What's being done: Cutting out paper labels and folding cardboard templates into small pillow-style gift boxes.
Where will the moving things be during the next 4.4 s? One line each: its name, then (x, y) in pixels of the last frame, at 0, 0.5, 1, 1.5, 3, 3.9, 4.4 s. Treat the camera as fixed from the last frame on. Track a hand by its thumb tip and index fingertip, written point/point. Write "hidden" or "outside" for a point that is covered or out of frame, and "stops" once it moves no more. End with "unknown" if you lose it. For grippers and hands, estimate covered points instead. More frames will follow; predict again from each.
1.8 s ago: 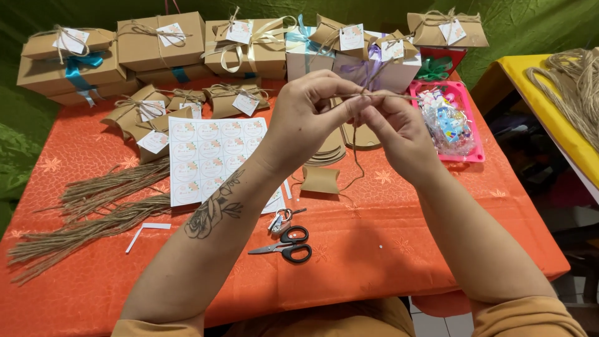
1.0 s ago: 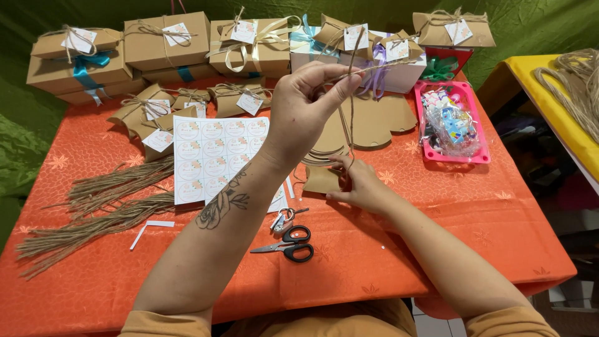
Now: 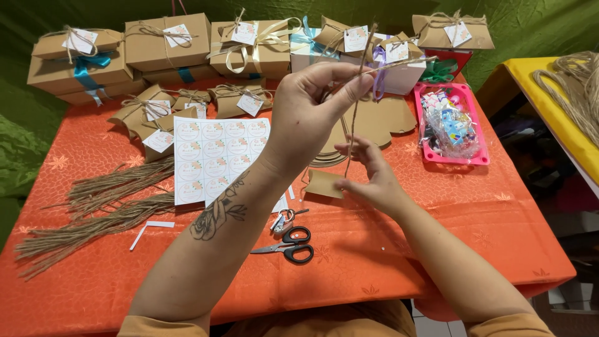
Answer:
piece of jute twine: (355, 112) (335, 125) (315, 147) (325, 149) (340, 164) (336, 181) (329, 175)
left hand: (370, 79)/(374, 75) (349, 69)/(354, 76) (262, 149)/(211, 127) (328, 169)/(328, 149) (310, 159)/(307, 159) (277, 180)/(278, 169) (308, 174)/(312, 168)
right hand: (336, 183)/(346, 136) (325, 152)/(320, 155) (329, 151)/(322, 152) (330, 150)/(324, 155) (380, 166)/(384, 180) (400, 198)/(406, 194) (347, 184)/(345, 183)

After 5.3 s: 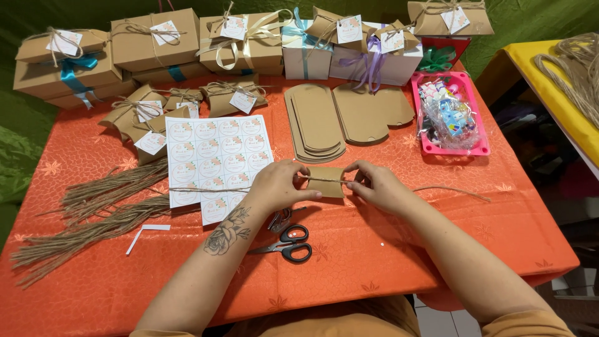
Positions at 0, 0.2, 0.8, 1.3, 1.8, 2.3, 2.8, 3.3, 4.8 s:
small kraft pillow box: (325, 182) (326, 183) (332, 180) (330, 164) (331, 163) (337, 165) (340, 171) (347, 160) (342, 180)
piece of jute twine: (325, 180) (326, 181) (332, 181) (331, 167) (332, 163) (336, 166) (342, 168) (348, 157) (343, 177)
left hand: (324, 197)/(307, 177) (318, 195)/(307, 174) (314, 187)/(302, 184) (312, 165)/(312, 161) (310, 163)/(312, 155) (318, 162)/(317, 158) (316, 170)/(318, 163) (325, 165)/(329, 158) (323, 185)/(326, 186)
right hand: (349, 187)/(344, 173) (351, 187)/(344, 171) (353, 180)/(353, 183) (353, 173)/(351, 178) (354, 170)/(347, 178) (356, 170)/(348, 166) (367, 170)/(362, 145) (370, 156)/(366, 152) (352, 179)/(348, 164)

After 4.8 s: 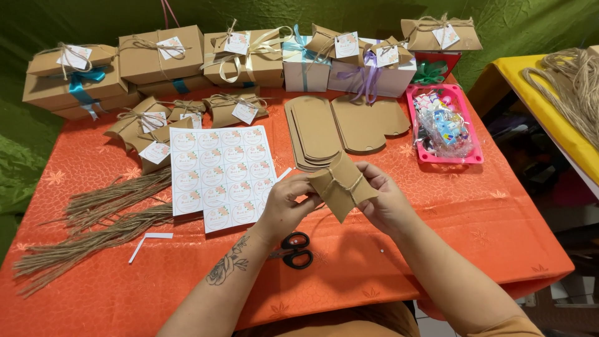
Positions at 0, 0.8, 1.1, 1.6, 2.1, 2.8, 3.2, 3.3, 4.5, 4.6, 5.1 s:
small kraft pillow box: (343, 186) (349, 192) (345, 186) (342, 192) (334, 200) (332, 197) (337, 191) (338, 194) (333, 197) stops
piece of jute twine: (343, 184) (348, 186) (345, 178) (344, 189) (336, 195) (332, 194) (336, 187) (336, 190) (328, 192) stops
left hand: (324, 192)/(326, 193) (332, 194)/(329, 197) (328, 192)/(328, 193) (322, 199)/(326, 191) (333, 218)/(326, 187) (330, 214)/(324, 196) (308, 189)/(313, 178) (300, 194)/(304, 184) (287, 184)/(289, 184) (270, 197)/(269, 199) (278, 204)/(266, 185)
right hand: (351, 186)/(347, 171) (347, 205)/(339, 191) (355, 198)/(338, 181) (352, 177)/(347, 188) (338, 189)/(341, 189) (339, 195)/(340, 192) (343, 186)/(340, 175) (343, 187)/(340, 176) (339, 186)/(335, 182) (339, 183)/(334, 178) (344, 181)/(341, 166)

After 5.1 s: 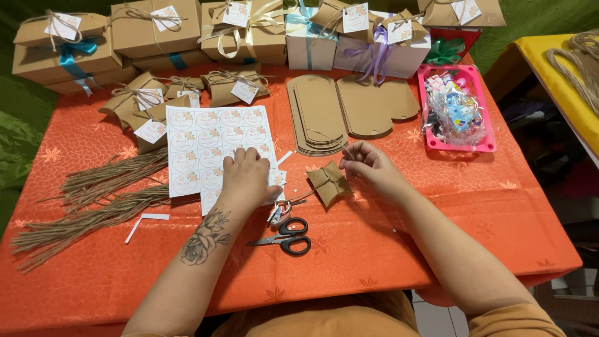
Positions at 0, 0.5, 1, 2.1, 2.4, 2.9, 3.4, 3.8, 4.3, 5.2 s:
piece of jute twine: (330, 179) (333, 180) (335, 180) (342, 160) (343, 159) (344, 155) (345, 163) (347, 168) (340, 168) (328, 179)
cut-out floral paper tag: (277, 179) (277, 179) (285, 168) (332, 160) (334, 161) (349, 162) (337, 167) (343, 163) (353, 158) (339, 170)
left hand: (277, 189)/(265, 170) (277, 191)/(276, 171) (279, 159)/(284, 156) (327, 153)/(333, 144) (329, 153)/(334, 144) (341, 162)/(344, 148) (340, 160)/(341, 156) (351, 169)/(349, 165) (330, 142)/(329, 140) (303, 189)/(297, 181)
right hand: (345, 168)/(342, 152) (351, 157)/(345, 146) (359, 150)/(351, 141) (353, 156)/(347, 156) (355, 156)/(348, 158) (350, 157)/(343, 159) (355, 157)/(342, 149) (352, 163)/(349, 162) (362, 160)/(365, 163) (341, 173)/(333, 169)

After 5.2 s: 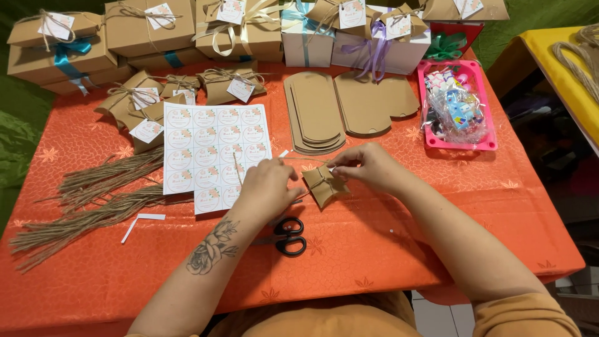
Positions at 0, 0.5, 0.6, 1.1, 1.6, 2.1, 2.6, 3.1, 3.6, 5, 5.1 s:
small kraft pillow box: (324, 185) (324, 186) (324, 185) (324, 186) (325, 187) (317, 184) (316, 183) (315, 183) (317, 182) (306, 182) (306, 183)
piece of jute twine: (325, 178) (319, 179) (318, 179) (326, 170) (320, 168) (316, 166) (320, 175) (320, 178) (322, 174) (307, 179) (307, 179)
cut-out floral paper tag: (333, 170) hidden hidden hidden hidden (321, 162) (322, 181) (322, 181) (332, 168) (332, 186) (333, 186)
left hand: (300, 188)/(293, 180) (302, 188)/(300, 175) (294, 193)/(297, 177) (327, 161)/(330, 154) (318, 174)/(321, 166) (311, 171)/(313, 169) (307, 171)/(308, 170) (312, 183)/(311, 173) (313, 179)/(312, 173) (300, 164)/(294, 168) (302, 163)/(293, 170)
right hand: (337, 172)/(330, 168) (324, 174)/(320, 169) (323, 178)/(320, 172) (325, 174)/(323, 173) (324, 175)/(319, 171) (324, 177)/(325, 172) (334, 168)/(335, 178) (341, 179)/(331, 167) (345, 168)/(351, 175) (353, 203)/(345, 202) (351, 203)/(344, 202)

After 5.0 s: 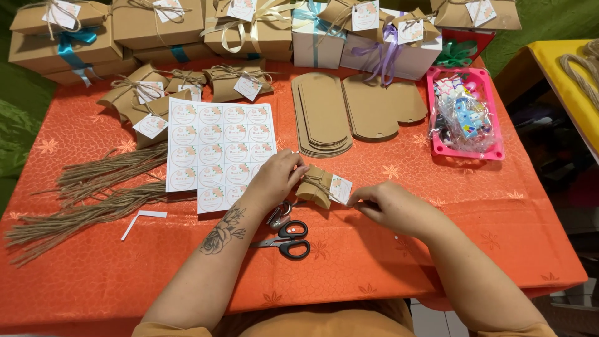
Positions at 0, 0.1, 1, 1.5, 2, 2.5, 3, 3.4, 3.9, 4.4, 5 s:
small kraft pillow box: (314, 186) (315, 187) (313, 192) (313, 195) (314, 189) (320, 195) (317, 197) (314, 199) stops
cut-out floral paper tag: (340, 190) (340, 191) (334, 198) (334, 186) (333, 176) (331, 166) (326, 169) (323, 169) (321, 170) (318, 169) (312, 170)
left hand: (307, 166)/(301, 171) (309, 166)/(299, 173) (313, 165)/(294, 175) (322, 183)/(324, 179) (321, 182)/(320, 157) (309, 185)/(310, 183) (316, 176)/(318, 176) (312, 177)/(314, 172) (315, 186)/(310, 185) (312, 186)/(307, 186) (305, 189)/(308, 188)
right hand: (360, 208)/(352, 206) (358, 208)/(351, 207) (345, 206)/(348, 211) (339, 188)/(329, 180) (325, 189)/(323, 190) (325, 182)/(325, 179) (324, 187)/(325, 185) (318, 188)/(319, 184) (318, 186)/(319, 184) (318, 186)/(315, 182) (314, 188)/(313, 186)

